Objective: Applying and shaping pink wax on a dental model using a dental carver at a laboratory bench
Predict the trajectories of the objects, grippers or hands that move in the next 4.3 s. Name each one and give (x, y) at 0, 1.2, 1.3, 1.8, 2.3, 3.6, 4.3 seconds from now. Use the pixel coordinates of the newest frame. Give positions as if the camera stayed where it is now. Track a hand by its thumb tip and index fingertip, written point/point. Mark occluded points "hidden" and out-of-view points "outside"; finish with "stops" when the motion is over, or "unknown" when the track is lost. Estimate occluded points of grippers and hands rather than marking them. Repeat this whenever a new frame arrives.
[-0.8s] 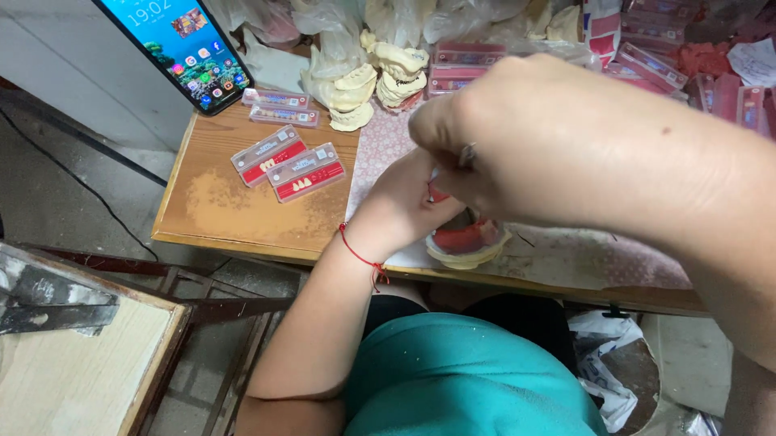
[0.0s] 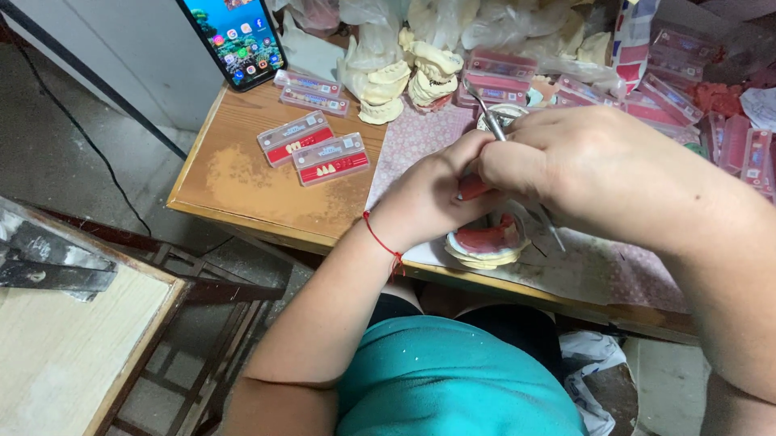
metal dental carver: (512, 157) outside outside (760, 99) (766, 91) (758, 94) (668, 220)
small piece of pink wax: hidden (670, 83) (654, 98) hidden hidden hidden hidden
left hand: (502, 202)/(496, 164) (499, 213)/(504, 159) (498, 213)/(501, 160) (495, 212)/(496, 163) (491, 213)/(493, 162) (488, 210)/(499, 159) (476, 212)/(470, 144)
right hand: (511, 170)/(520, 182) (671, 86)/(746, 88) (659, 101)/(723, 101) (648, 113)/(684, 129) (645, 112)/(694, 119) (677, 106)/(707, 91) (637, 235)/(632, 227)

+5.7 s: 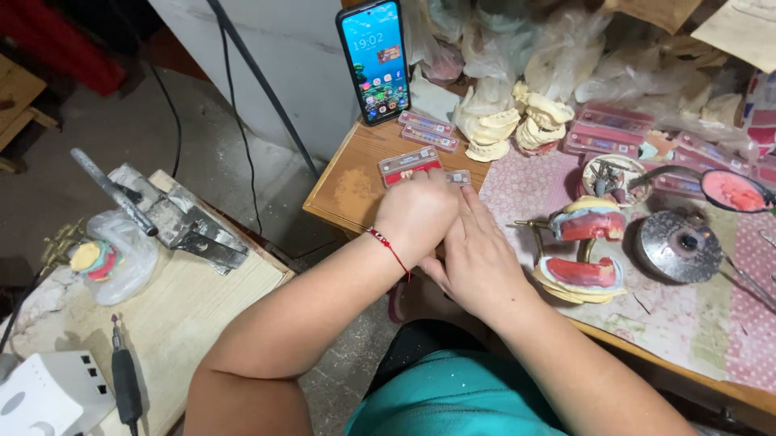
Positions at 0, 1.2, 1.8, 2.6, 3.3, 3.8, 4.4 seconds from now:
dark rotary handpiece with pink bur: (125, 378) (125, 378) (155, 339) (345, 279) (359, 304) (353, 332) (351, 335)
small artificial tooth: hidden (286, 378) hidden hidden hidden (231, 402) (238, 393)
left hand: (444, 195)/(440, 203) (277, 393)/(271, 387) (161, 377)/(164, 377) (189, 386)/(192, 380) (189, 380)/(185, 380) (235, 400)/(225, 400) (239, 394)/(235, 394)
right hand: (411, 260)/(442, 201) (301, 371)/(302, 372) (286, 394)/(291, 377) (263, 331)/(261, 333) (282, 347)/(277, 345) (256, 403)/(283, 387) (261, 394)/(297, 377)

